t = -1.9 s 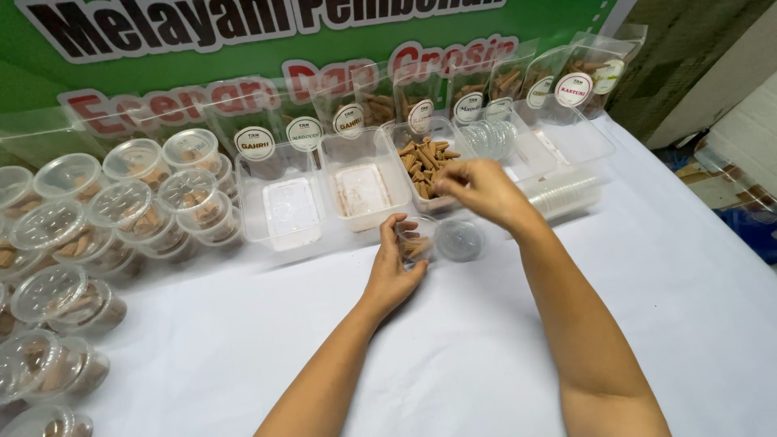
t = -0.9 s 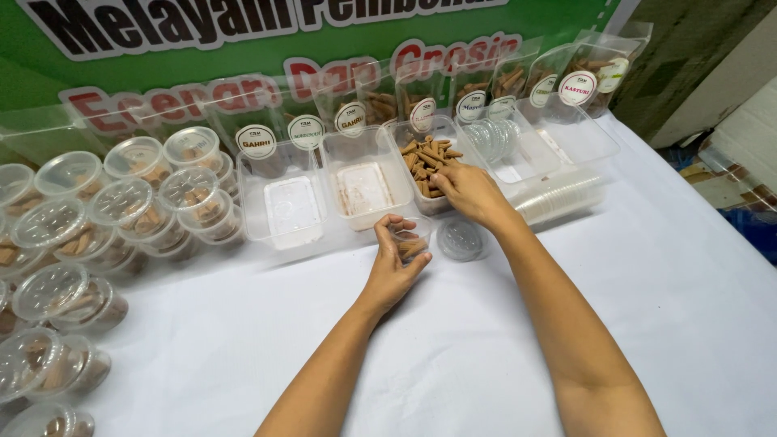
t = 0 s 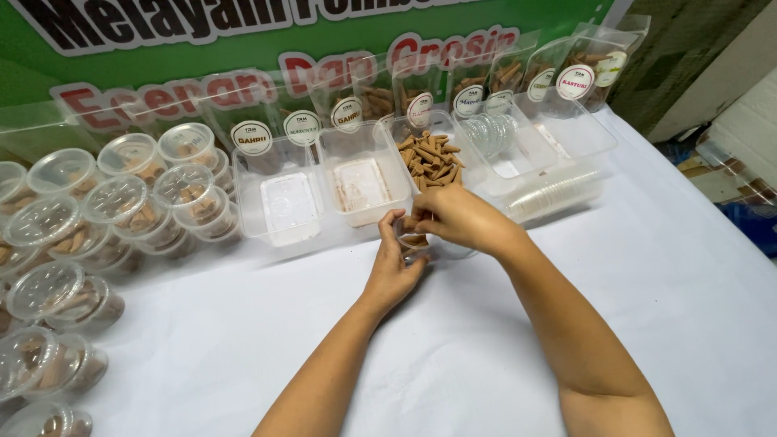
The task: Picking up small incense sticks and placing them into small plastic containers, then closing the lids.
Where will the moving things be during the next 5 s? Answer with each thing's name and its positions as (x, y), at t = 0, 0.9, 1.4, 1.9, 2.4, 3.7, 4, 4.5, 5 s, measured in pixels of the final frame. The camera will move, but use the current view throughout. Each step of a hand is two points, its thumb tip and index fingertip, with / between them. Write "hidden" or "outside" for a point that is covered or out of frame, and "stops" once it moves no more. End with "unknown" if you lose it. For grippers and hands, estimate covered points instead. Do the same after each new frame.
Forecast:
small clear plastic cup: (412, 238) (408, 241) (400, 260) (376, 283) (378, 287) (365, 277) (366, 289) stops
round clear plastic lid: hidden (456, 236) (448, 242) (378, 275) (377, 279) (365, 266) (366, 278) stops
left hand: (427, 258)/(407, 214) (426, 258)/(396, 217) (418, 274)/(385, 232) (401, 313)/(367, 256) (367, 280)/(375, 258) (355, 275)/(335, 256) (348, 270)/(358, 257) stops
right hand: (417, 227)/(417, 222) (476, 255)/(465, 238) (457, 226)/(458, 208) (383, 265)/(385, 246) (386, 264)/(386, 244) (377, 272)/(376, 232) (371, 278)/(362, 247) (372, 276)/(361, 254) (378, 270)/(366, 252)

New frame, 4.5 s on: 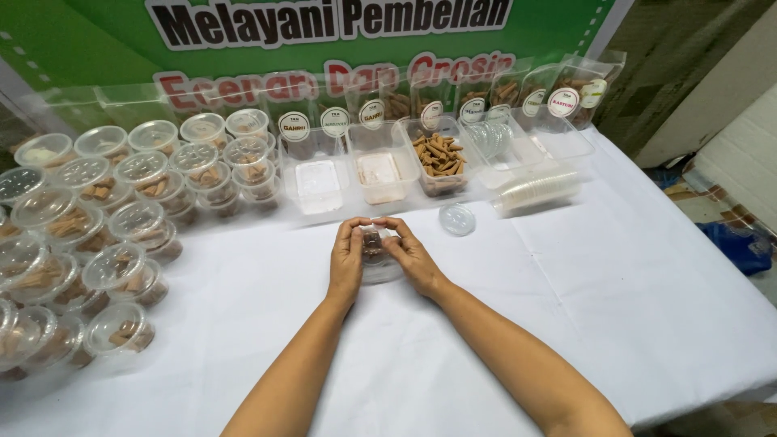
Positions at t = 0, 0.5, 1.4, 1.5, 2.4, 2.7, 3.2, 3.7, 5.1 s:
left hand: (360, 229)/(374, 226) (363, 230)/(374, 226) (360, 226)/(373, 230) (359, 227)/(367, 219) (366, 230)/(379, 230) (375, 236)/(374, 231) (376, 234)/(376, 231) (375, 233)/(380, 234) (334, 223)/(362, 225)
right hand: (383, 237)/(375, 221) (388, 233)/(379, 220) (388, 235)/(381, 228) (384, 239)/(378, 231) (383, 239)/(382, 233) (398, 228)/(394, 224) (396, 229)/(395, 224) (386, 238)/(388, 234) (362, 265)/(370, 222)

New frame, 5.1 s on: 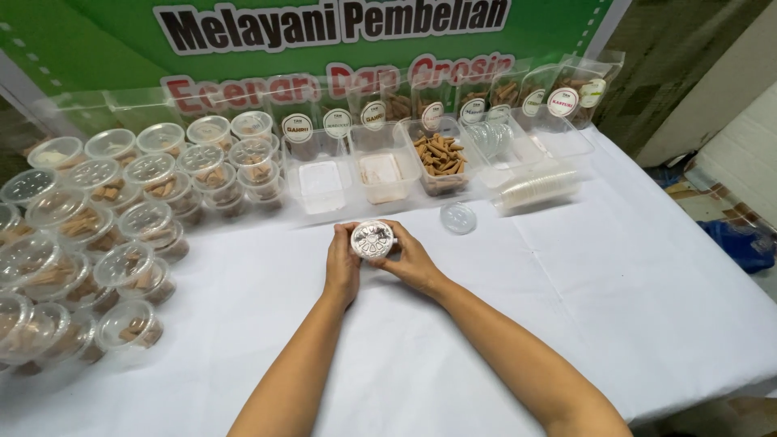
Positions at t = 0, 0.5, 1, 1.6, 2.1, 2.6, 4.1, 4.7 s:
small clear plastic cup: (373, 244) (329, 228) (167, 301) (102, 327) (100, 326) (94, 328) hidden hidden
round clear plastic lid: (371, 239) (327, 222) (164, 294) (97, 322) (95, 322) (89, 323) hidden hidden
small clear plastic cup: hidden hidden hidden hidden hidden hidden (511, 197) (461, 195)
left hand: (337, 222)/(364, 224) (291, 247)/(310, 232) (189, 333)/(151, 325) (132, 345)/(109, 342) (136, 340)/(106, 344) (166, 335)/(112, 341) (505, 213)/(508, 179) (467, 212)/(462, 172)
right hand: (365, 263)/(372, 221) (313, 245)/(332, 206) (158, 325)/(174, 275) (125, 342)/(131, 294) (145, 327)/(138, 299) (181, 315)/(166, 299) (532, 188)/(530, 169) (526, 184)/(516, 176)

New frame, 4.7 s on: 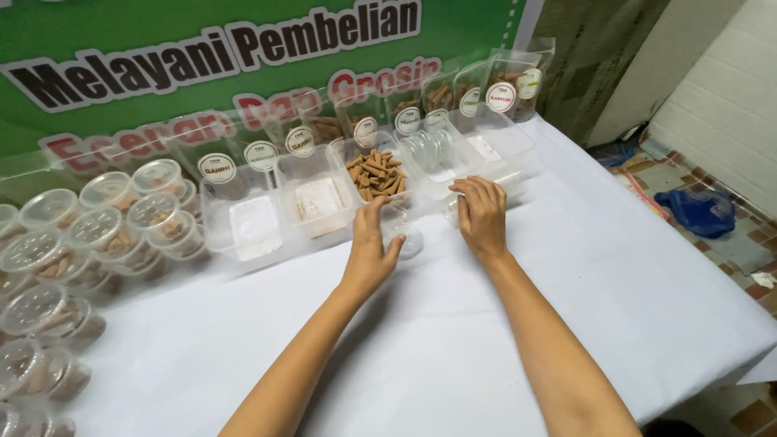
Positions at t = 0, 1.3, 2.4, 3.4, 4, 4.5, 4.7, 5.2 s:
small clear plastic cup: (392, 220) (358, 241) stops
pinch of brown incense cones: hidden (356, 223) (357, 240) hidden hidden hidden hidden hidden
pinch of brown incense cones: hidden hidden (371, 160) (359, 233) (357, 245) hidden hidden hidden
left hand: (403, 237)/(389, 196) (371, 256)/(345, 221) stops
right hand: (463, 196)/(451, 188) (360, 227)/(354, 226) (389, 176)/(378, 170) (371, 240)/(369, 240) (374, 172)/(375, 172) (364, 184)/(377, 202) (360, 189)/(377, 208) (358, 194)/(374, 204)

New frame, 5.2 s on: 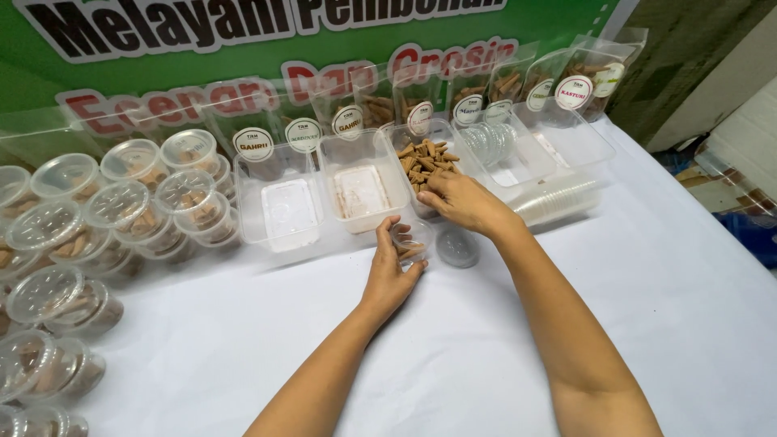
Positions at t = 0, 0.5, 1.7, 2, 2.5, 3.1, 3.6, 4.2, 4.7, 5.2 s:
small clear plastic cup: (409, 242) (410, 240) (413, 242) (412, 242) (412, 242) (410, 244) (408, 243) (393, 279) (385, 326) (405, 323)
round clear plastic lid: (458, 246) (458, 246) (458, 246) (458, 246) (458, 246) (456, 247) (454, 247) (464, 251) (404, 305) (408, 316)
pinch of brown incense cones: (422, 189) (427, 198) (413, 243) (412, 246) hidden hidden hidden hidden hidden hidden
pinch of brown incense cones: hidden hidden hidden hidden (423, 186) (406, 235) (407, 236) hidden hidden hidden
left hand: (426, 265)/(400, 220) (425, 264)/(401, 219) (425, 262)/(401, 216) (425, 263)/(400, 218) (423, 263)/(401, 218) (424, 263)/(402, 218) (424, 265)/(398, 219) (412, 301)/(381, 256) (407, 350)/(361, 290) (423, 353)/(390, 289)
right hand: (415, 191)/(429, 202) (428, 208)/(424, 204) (414, 226)/(405, 230) (443, 176)/(441, 178) (421, 186)/(428, 205) (418, 234)/(409, 234) (444, 269)/(441, 233) (475, 256)/(469, 249) (405, 285)/(398, 267) (406, 297)/(392, 281)

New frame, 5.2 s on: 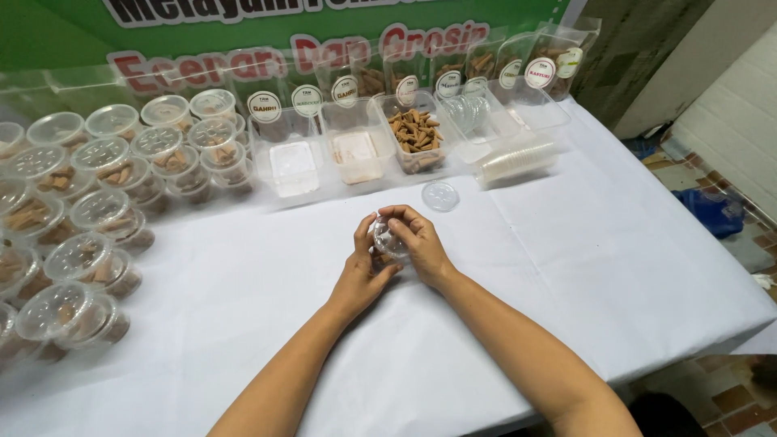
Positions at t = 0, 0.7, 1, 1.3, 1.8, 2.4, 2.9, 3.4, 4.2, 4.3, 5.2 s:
small clear plastic cup: (387, 242) (389, 243) (384, 244) (385, 243) (385, 245) (383, 246) (379, 245) (374, 247) (371, 240) (370, 241) (368, 248)
round clear plastic lid: (390, 234) (391, 237) (384, 238) (386, 237) (385, 239) (385, 239) (380, 240) (374, 241) (370, 234) (371, 235) (369, 242)
left hand: (402, 267)/(376, 213) (403, 265)/(382, 231) (381, 245)/(375, 233) (386, 250)/(374, 228) (401, 264)/(380, 221) (398, 263)/(379, 222) (390, 266)/(368, 216) (388, 267)/(360, 211) (360, 237)/(362, 220) (360, 239)/(365, 217) (351, 227)/(364, 221)
right hand: (389, 222)/(378, 212) (395, 219)/(390, 216) (395, 220)/(389, 217) (400, 216)/(393, 216) (397, 223)/(396, 213) (371, 252)/(372, 214) (371, 256)/(366, 223) (373, 257)/(362, 224) (391, 225)/(374, 211) (390, 225)/(375, 210) (383, 237)/(372, 221)

